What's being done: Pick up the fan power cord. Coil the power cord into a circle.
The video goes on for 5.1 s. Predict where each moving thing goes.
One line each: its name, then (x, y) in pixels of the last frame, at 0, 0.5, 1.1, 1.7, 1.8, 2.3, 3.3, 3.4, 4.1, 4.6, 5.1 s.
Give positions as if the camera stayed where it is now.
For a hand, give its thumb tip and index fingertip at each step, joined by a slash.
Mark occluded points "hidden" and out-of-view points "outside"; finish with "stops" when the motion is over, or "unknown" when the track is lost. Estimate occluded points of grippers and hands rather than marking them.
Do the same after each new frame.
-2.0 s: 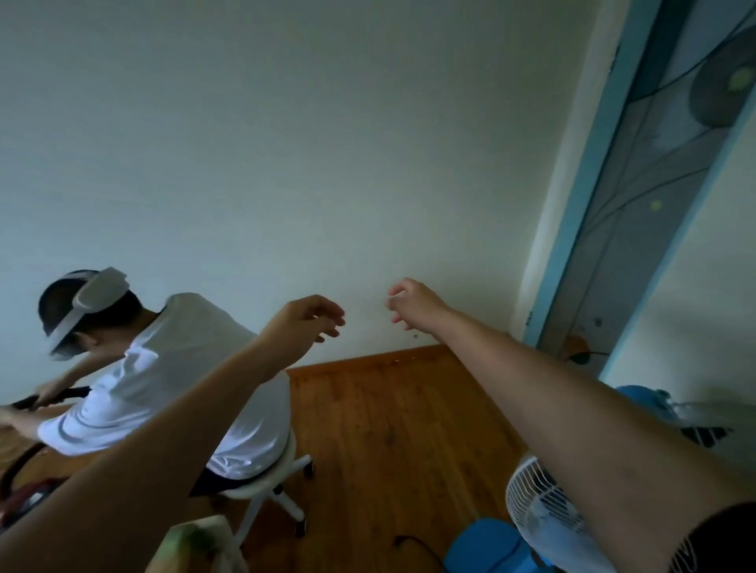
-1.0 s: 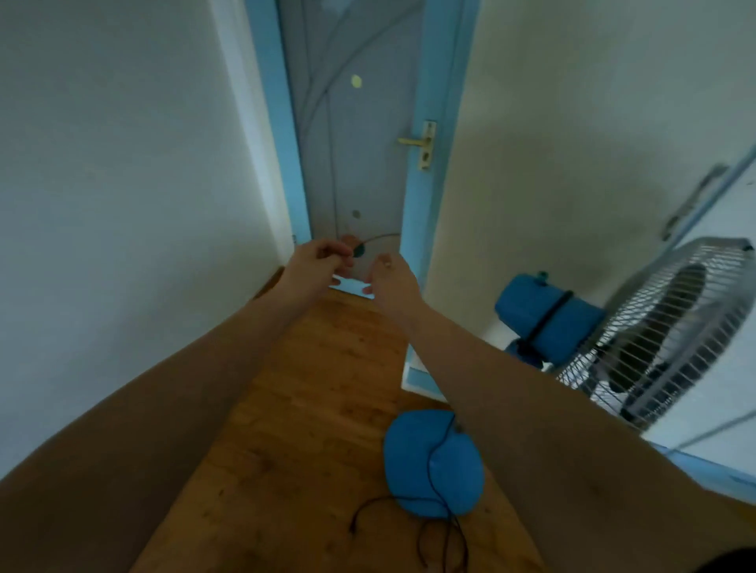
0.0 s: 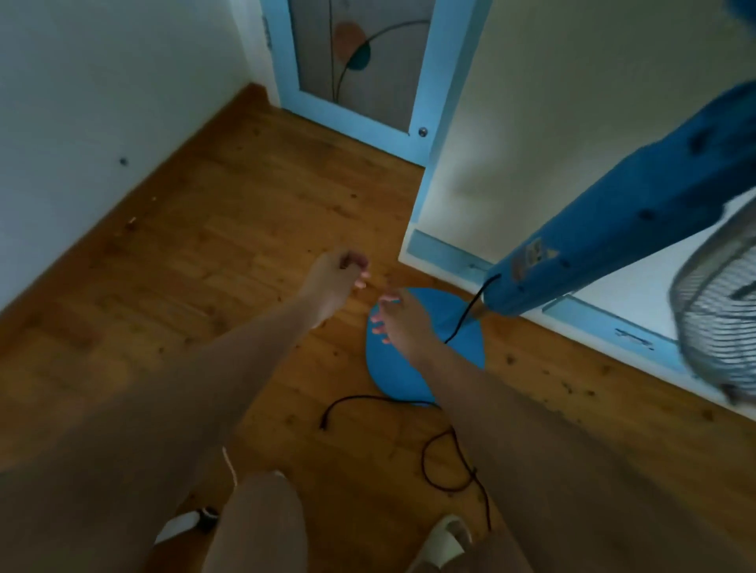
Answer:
black fan power cord: (454, 434) (454, 434) (406, 395) (388, 370) (389, 374) (418, 401) (452, 387) (451, 378) (440, 334) (445, 356) (451, 353)
left hand: (352, 267)/(366, 270) (345, 319)/(346, 320) (349, 317)/(351, 317) (393, 286)/(397, 301) (390, 279)/(396, 299) (405, 300)/(406, 330) (435, 305)/(429, 318) (427, 296)/(426, 313) (425, 311)/(431, 311) (429, 316)/(440, 325) (431, 307)/(421, 331)
right hand: (381, 305)/(379, 300) (367, 357)/(371, 359) (365, 393)/(362, 390) (401, 316)/(402, 317) (408, 304)/(405, 310) (447, 328)/(431, 332) (454, 315)/(454, 311) (456, 316)/(453, 312) (457, 318)/(447, 318) (455, 330)/(450, 332) (463, 329)/(456, 328)

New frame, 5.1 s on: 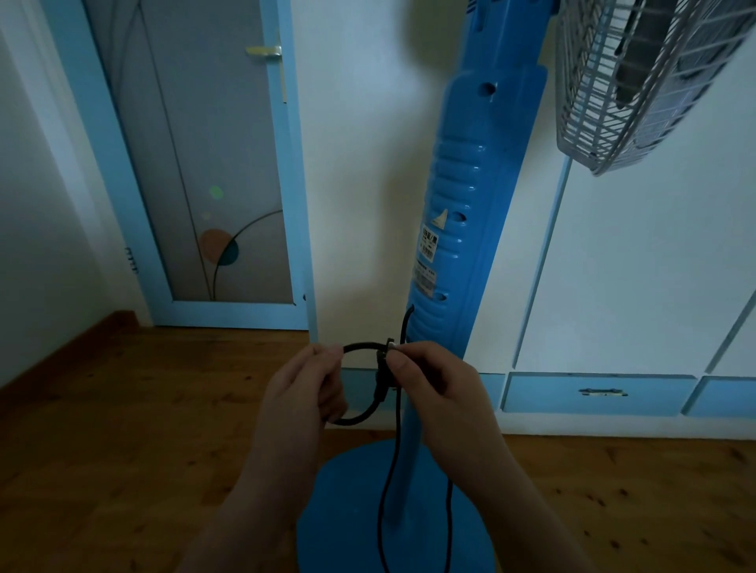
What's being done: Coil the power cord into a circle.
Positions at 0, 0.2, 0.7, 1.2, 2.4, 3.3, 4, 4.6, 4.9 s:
black fan power cord: (383, 378) (383, 386) (359, 375) (361, 358) (384, 369) (369, 370) (371, 369) (375, 349) (378, 374)
left hand: (332, 347)/(327, 387) (339, 365)/(357, 375) (371, 388)/(371, 378) (347, 349)/(348, 357) (367, 367)/(377, 397) (351, 354)/(359, 383) (347, 348)/(348, 403) (315, 336)/(313, 394) (344, 344)/(343, 393)
right hand: (391, 355)/(382, 361) (387, 365)/(381, 365) (374, 369)/(374, 368) (371, 378)/(360, 390) (388, 371)/(375, 375) (375, 376)/(362, 370) (386, 369)/(373, 381) (369, 376)/(363, 369) (365, 391)/(365, 380)

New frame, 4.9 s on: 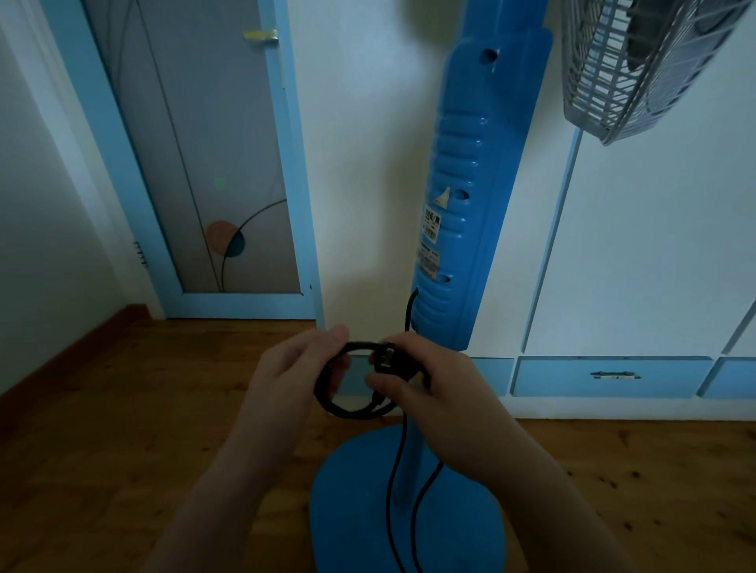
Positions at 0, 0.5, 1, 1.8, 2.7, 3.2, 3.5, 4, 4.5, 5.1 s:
black fan power cord: (380, 357) (373, 363) (370, 353) (370, 342) (375, 336) (372, 347) (374, 346) (364, 347) (374, 382) (356, 348)
left hand: (345, 327)/(346, 376) (362, 347)/(357, 374) (341, 332)/(344, 362) (349, 328)/(354, 351) (329, 319)/(318, 372) (337, 335)/(363, 334) (354, 341)/(357, 342) (337, 327)/(346, 334) (379, 354)/(385, 381) (338, 326)/(370, 356)
right hand: (368, 374)/(368, 363) (360, 385)/(367, 353) (367, 376)/(372, 348) (369, 355)/(365, 321) (373, 358)/(372, 333) (375, 361)/(368, 354) (369, 358)/(366, 345) (371, 351)/(379, 352) (373, 375)/(379, 347) (406, 316)/(389, 347)

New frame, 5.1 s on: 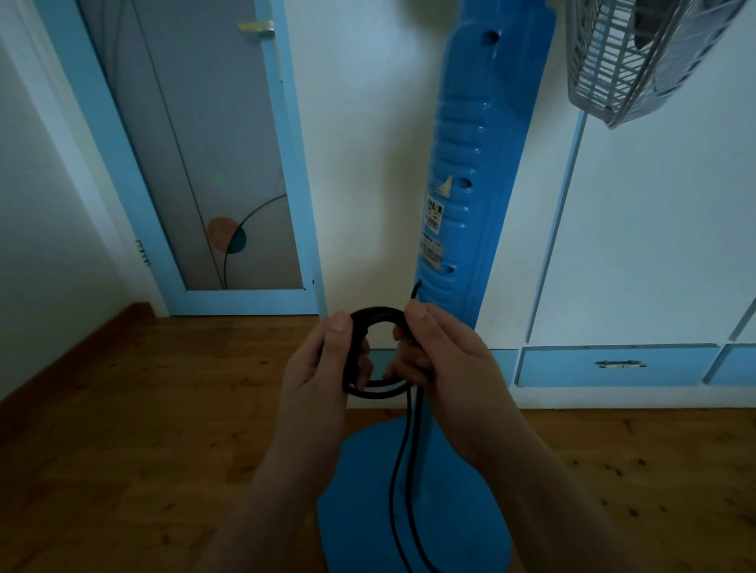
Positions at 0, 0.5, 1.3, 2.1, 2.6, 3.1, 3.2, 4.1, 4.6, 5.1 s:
black fan power cord: (359, 340) (373, 327) (371, 375) (375, 376) (408, 341) (381, 359) (373, 356) (380, 356) (379, 397) (373, 414)
left hand: (341, 318)/(374, 348) (354, 319)/(365, 369) (328, 309)/(330, 363) (318, 311)/(320, 372) (344, 334)/(372, 371) (346, 323)/(356, 379) (331, 317)/(333, 376) (353, 333)/(368, 393) (369, 345)/(408, 392) (340, 343)/(357, 393)
right hand: (409, 306)/(393, 338) (386, 323)/(382, 347) (376, 335)/(376, 356) (379, 354)/(370, 337) (395, 353)/(398, 343) (367, 374)/(371, 355) (364, 372)/(364, 356) (412, 314)/(392, 345) (406, 339)/(403, 378) (402, 341)/(389, 384)

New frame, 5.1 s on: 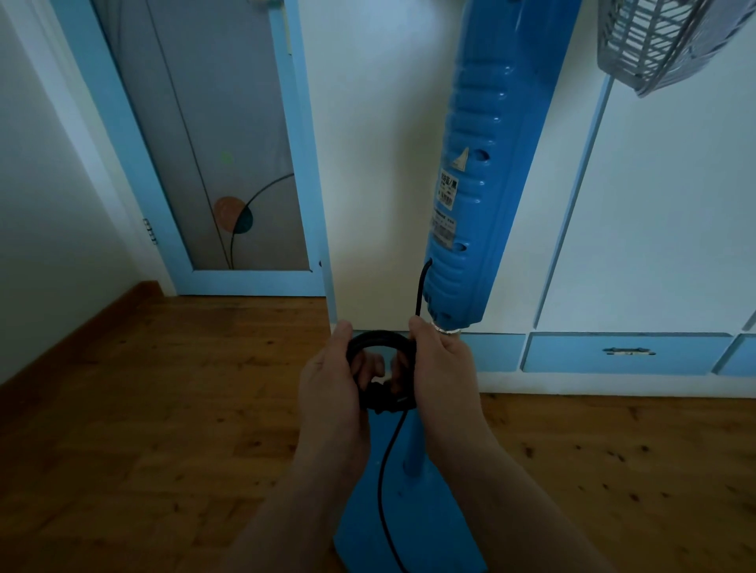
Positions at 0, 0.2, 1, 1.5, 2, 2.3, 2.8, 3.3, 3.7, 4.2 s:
black fan power cord: (382, 390) (394, 392) (391, 410) (413, 357) (406, 368) (397, 368) (381, 355) (366, 350) (367, 353) (386, 323)
left hand: (349, 319)/(366, 368) (372, 328)/(383, 376) (374, 325)/(381, 387) (331, 329)/(362, 372) (341, 326)/(377, 386) (330, 324)/(345, 373) (310, 324)/(311, 368) (297, 314)/(308, 360) (300, 310)/(325, 342) (326, 310)/(348, 326)
right hand: (412, 318)/(398, 361) (423, 312)/(425, 359) (396, 311)/(389, 352) (424, 318)/(399, 345) (444, 300)/(399, 333) (445, 307)/(389, 333) (396, 325)/(395, 293) (377, 308)/(350, 336) (358, 317)/(332, 307) (353, 321)/(358, 298)

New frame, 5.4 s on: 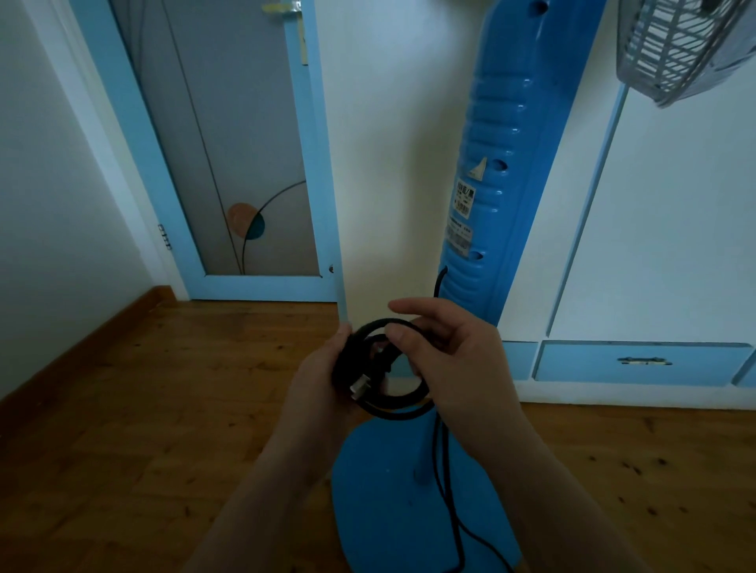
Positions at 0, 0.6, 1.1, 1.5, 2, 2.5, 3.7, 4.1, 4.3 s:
black fan power cord: (376, 366) (377, 373) (373, 349) (382, 368) (380, 375) (385, 362) (388, 361) (378, 349) (382, 355)
left hand: (351, 326)/(392, 338) (387, 373)/(389, 365) (397, 357)/(407, 344) (409, 385)/(403, 340) (364, 358)/(371, 354) (371, 353)/(378, 368) (358, 352)/(385, 351) (354, 353)/(379, 339) (390, 368)/(402, 353)
right hand: (391, 328)/(389, 305) (377, 348)/(369, 306) (400, 333)/(396, 330) (411, 347)/(405, 338) (396, 350)/(394, 341) (394, 371)/(380, 362) (366, 379)/(379, 324) (392, 360)/(400, 356) (401, 352)/(392, 352)

